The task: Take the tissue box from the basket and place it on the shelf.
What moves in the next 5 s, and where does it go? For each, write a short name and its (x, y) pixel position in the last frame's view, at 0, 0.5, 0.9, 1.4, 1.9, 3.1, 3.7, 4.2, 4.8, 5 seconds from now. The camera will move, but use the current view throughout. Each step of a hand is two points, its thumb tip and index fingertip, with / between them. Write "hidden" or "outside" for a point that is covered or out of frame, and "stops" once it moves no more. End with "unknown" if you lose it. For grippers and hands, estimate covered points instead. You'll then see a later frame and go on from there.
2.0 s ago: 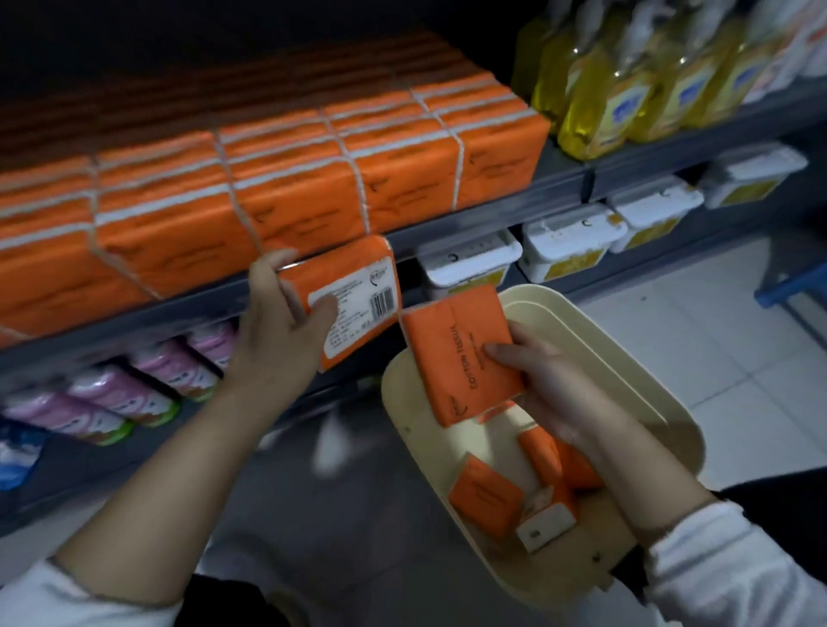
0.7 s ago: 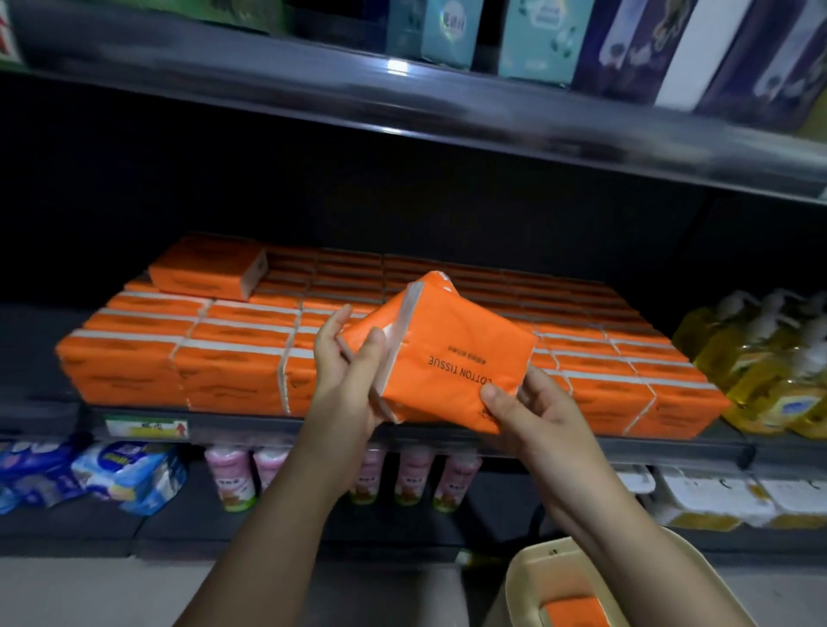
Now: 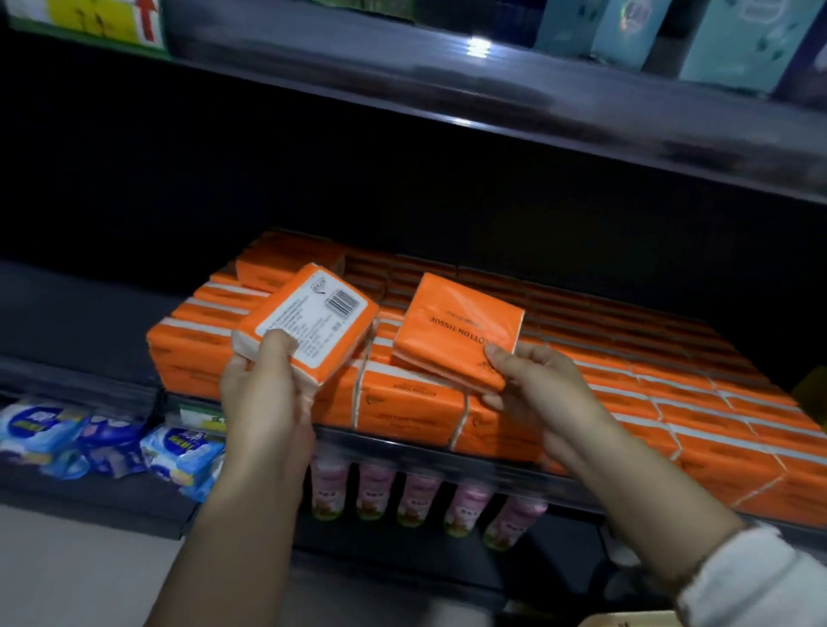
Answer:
orange tissue pack: (459, 331) (402, 288) (375, 279) stops
orange tissue pack: (308, 324) (273, 318) (282, 322) (353, 318) (465, 352) (467, 328) (495, 320) (480, 308) (478, 309) (467, 300)
left hand: (291, 338)/(293, 329) (249, 326)/(250, 318) (252, 325)/(261, 317) (315, 319)/(319, 304) (417, 341)/(431, 325) (421, 348)/(434, 327) (479, 387)/(463, 347) (432, 412)/(428, 371) (431, 392)/(436, 348) (420, 417)/(427, 372)
right hand: (482, 345)/(483, 346) (426, 297)/(430, 305) (400, 282)/(402, 294) (450, 296)/(448, 304) (496, 378)/(491, 369) (526, 371)/(530, 354) (527, 328)/(533, 322) (511, 291)/(511, 292) (480, 336)/(506, 325) (473, 325)/(500, 312)

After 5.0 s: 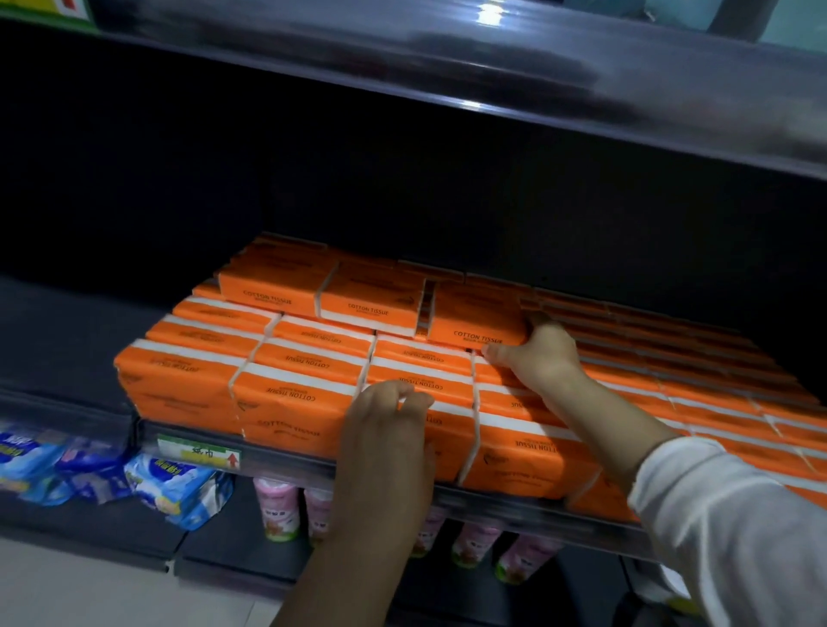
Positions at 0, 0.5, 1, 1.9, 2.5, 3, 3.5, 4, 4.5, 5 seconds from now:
orange tissue pack: (477, 315) (466, 310) (458, 306) stops
left hand: (424, 450)/(431, 399) (419, 444)/(431, 393) (474, 473)/(480, 435) outside outside outside outside outside outside outside
right hand: (483, 342)/(513, 326) (487, 341)/(510, 325) outside/(773, 570) outside outside outside outside outside outside outside

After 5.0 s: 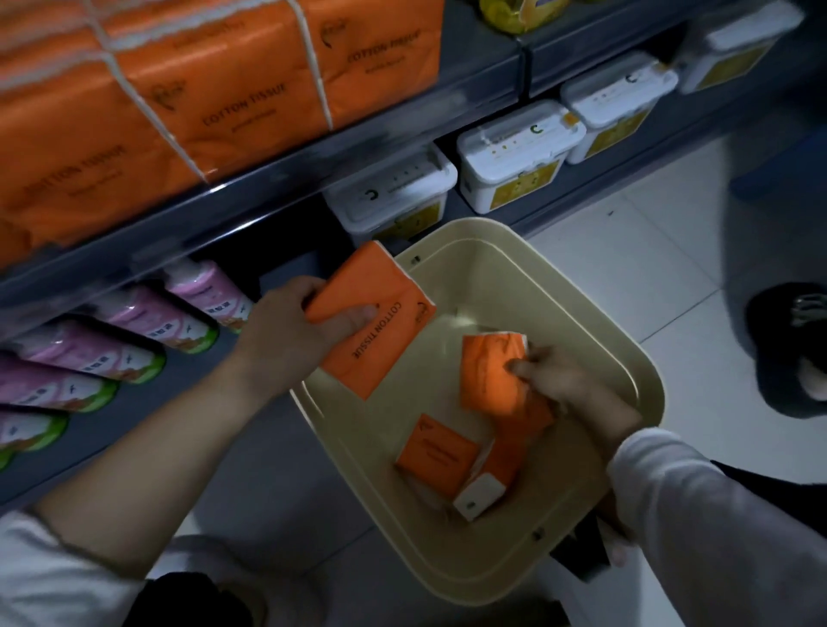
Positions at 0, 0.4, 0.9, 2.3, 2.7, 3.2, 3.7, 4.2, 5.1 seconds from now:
orange tissue pack: (370, 318) (246, 304) outside outside outside outside outside outside outside
orange tissue pack: (494, 372) (395, 309) (96, 331) outside outside outside stops
left hand: (376, 302)/(348, 287) (232, 300)/(217, 289) outside outside outside outside outside outside outside
right hand: (506, 365)/(508, 370) (437, 309)/(421, 305) (131, 280)/(112, 269) outside outside outside outside outside outside

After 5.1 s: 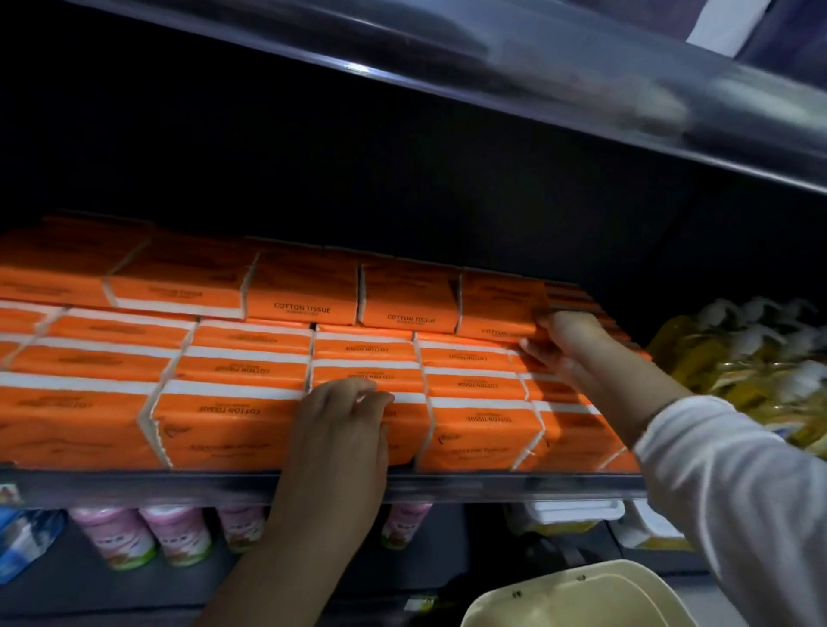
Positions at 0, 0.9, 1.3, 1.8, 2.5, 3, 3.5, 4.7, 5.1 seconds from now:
orange tissue pack: (501, 308) (482, 303) stops
orange tissue pack: hidden outside outside outside outside outside outside (562, 546) (625, 582)
left hand: (375, 447)/(384, 409) (458, 492)/(470, 467) outside (548, 615)/(545, 583) outside/(519, 589) outside outside/(631, 564) (533, 540)/(498, 489) (578, 556)/(555, 519)
right hand: (532, 317)/(529, 311) outside/(701, 626) outside outside outside outside outside outside outside

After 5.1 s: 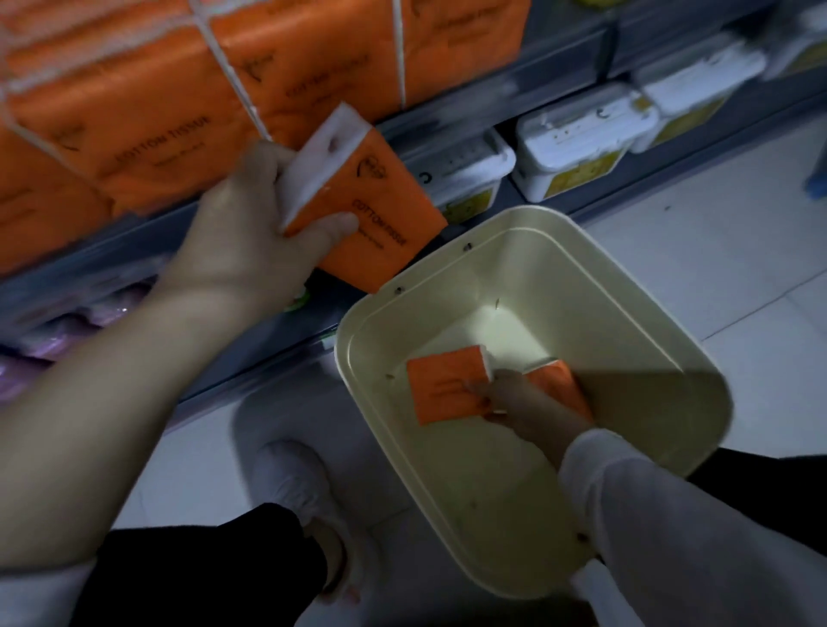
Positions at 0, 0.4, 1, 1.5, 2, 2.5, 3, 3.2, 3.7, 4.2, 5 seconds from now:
orange tissue pack: (360, 203) (316, 178) (423, 212) (348, 80) outside outside outside outside outside outside outside
orange tissue pack: (450, 384) (471, 330) (515, 367) (485, 175) outside outside outside outside outside stops
left hand: (351, 211)/(308, 181) (310, 175)/(253, 154) (431, 240)/(380, 195) (430, 138)/(361, 99) outside outside outside outside outside (127, 25)/outside (136, 130)/(105, 61)
right hand: (461, 382)/(469, 382) (489, 325)/(490, 325) (516, 327)/(515, 251) (497, 167)/(558, 63) (495, 83)/(473, 40) outside outside outside outside outside outside

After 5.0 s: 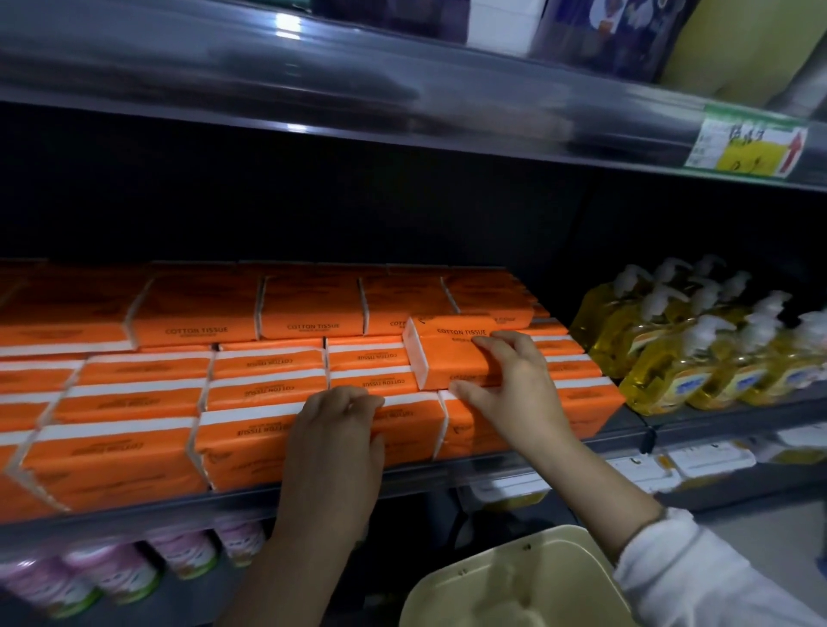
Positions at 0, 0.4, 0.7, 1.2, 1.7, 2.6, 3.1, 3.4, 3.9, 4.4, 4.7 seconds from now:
orange tissue pack: outside outside outside outside outside outside (359, 504) (299, 406) (326, 367) (355, 360) (356, 361)
left hand: (380, 441)/(381, 401) (419, 451)/(427, 420) (519, 599)/(527, 559) (520, 593)/(522, 554) (468, 591)/(464, 570) outside/(494, 560) (336, 463)/(311, 417) (303, 438)/(251, 367) (313, 394)/(295, 344) (336, 388)/(317, 346) (335, 384)/(315, 338)
right hand: (452, 379)/(477, 327) (547, 456)/(558, 405) outside/(615, 572) unknown

